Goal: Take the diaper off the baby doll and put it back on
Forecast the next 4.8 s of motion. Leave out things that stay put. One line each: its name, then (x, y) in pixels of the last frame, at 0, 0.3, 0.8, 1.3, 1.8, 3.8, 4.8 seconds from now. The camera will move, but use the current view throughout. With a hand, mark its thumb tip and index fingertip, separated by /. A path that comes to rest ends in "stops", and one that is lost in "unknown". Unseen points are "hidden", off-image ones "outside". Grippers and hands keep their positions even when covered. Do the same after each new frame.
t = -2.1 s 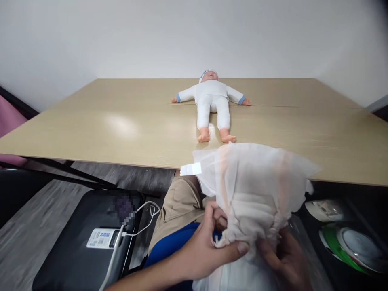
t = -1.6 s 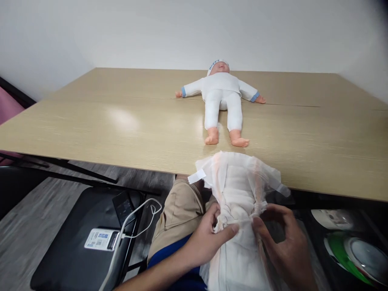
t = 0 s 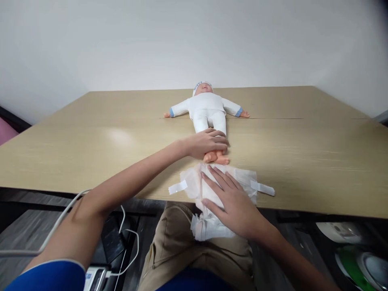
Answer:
baby doll in white outfit: (208, 111) (205, 98) (201, 100) (204, 93) (203, 108) (201, 118) (201, 118)
white disposable diaper: (218, 202) (215, 203) (204, 144) (202, 134) (204, 133) (201, 129) (202, 133)
left hand: (212, 156)/(226, 155) (228, 128)/(235, 117) (221, 77)/(222, 68) (223, 90)/(223, 82) (197, 135)/(202, 124) (192, 111)/(191, 118) (220, 128)/(217, 117)
right hand: (203, 200)/(200, 174) (199, 187)/(196, 164) (190, 130)/(192, 119) (206, 121)/(205, 125) (224, 135)/(215, 126) (212, 113)/(212, 121) (230, 122)/(239, 133)

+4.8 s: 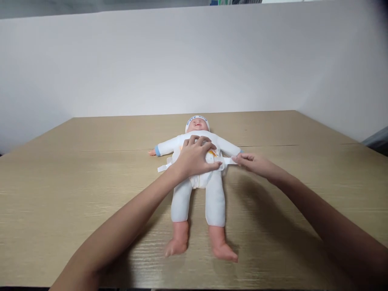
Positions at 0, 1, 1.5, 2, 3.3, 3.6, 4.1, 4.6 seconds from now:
left hand: (220, 164)/(215, 150) (175, 160)/(176, 153) (169, 160)/(161, 168) (185, 141)/(184, 154) (200, 186)/(189, 191) (196, 186)/(192, 186) (195, 186)/(188, 180) (198, 185)/(195, 183)
right hand: (230, 157)/(241, 167) (203, 152)/(202, 152) (181, 157)/(193, 153) (187, 150)/(196, 156) (209, 187)/(213, 189) (209, 190)/(209, 189) (210, 189)/(213, 183) (208, 187)/(212, 183)

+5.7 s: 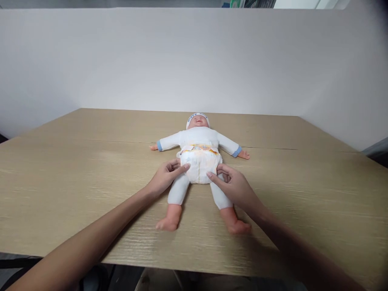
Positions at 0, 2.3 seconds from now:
baby doll in white outfit: (199, 150) outside
left hand: (191, 166)/(190, 169) outside
right hand: (207, 174)/(212, 177) outside

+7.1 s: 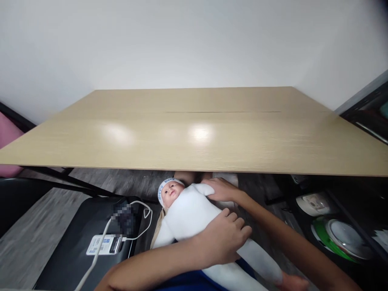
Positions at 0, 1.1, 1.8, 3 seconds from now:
baby doll in white outfit: (201, 223) (227, 204) (211, 154) (204, 108)
left hand: (241, 254)/(243, 233) (182, 184)/(185, 167) (182, 144)/(177, 141) (179, 108)/(174, 102)
right hand: (207, 195)/(203, 189) (250, 174)/(250, 164) (239, 148)/(240, 143) (227, 109)/(229, 102)

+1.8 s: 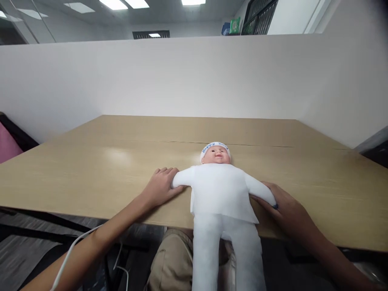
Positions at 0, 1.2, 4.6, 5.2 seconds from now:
baby doll in white outfit: (222, 206) (210, 140) (212, 136) (211, 136)
left hand: (185, 185)/(179, 180) (183, 138)/(179, 132) unknown
right hand: (257, 196)/(256, 187) (235, 141)/(237, 134) (209, 218)/(201, 195) (209, 223)/(201, 197)

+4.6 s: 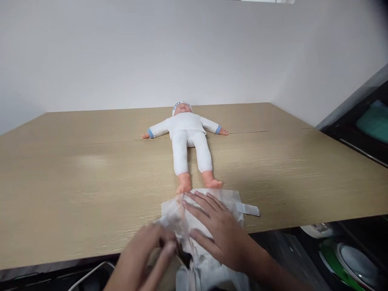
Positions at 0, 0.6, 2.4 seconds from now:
white disposable diaper: (203, 242) (205, 244) (187, 153)
right hand: (192, 231)/(181, 205) (192, 235)/(181, 207) (194, 133)/(195, 122)

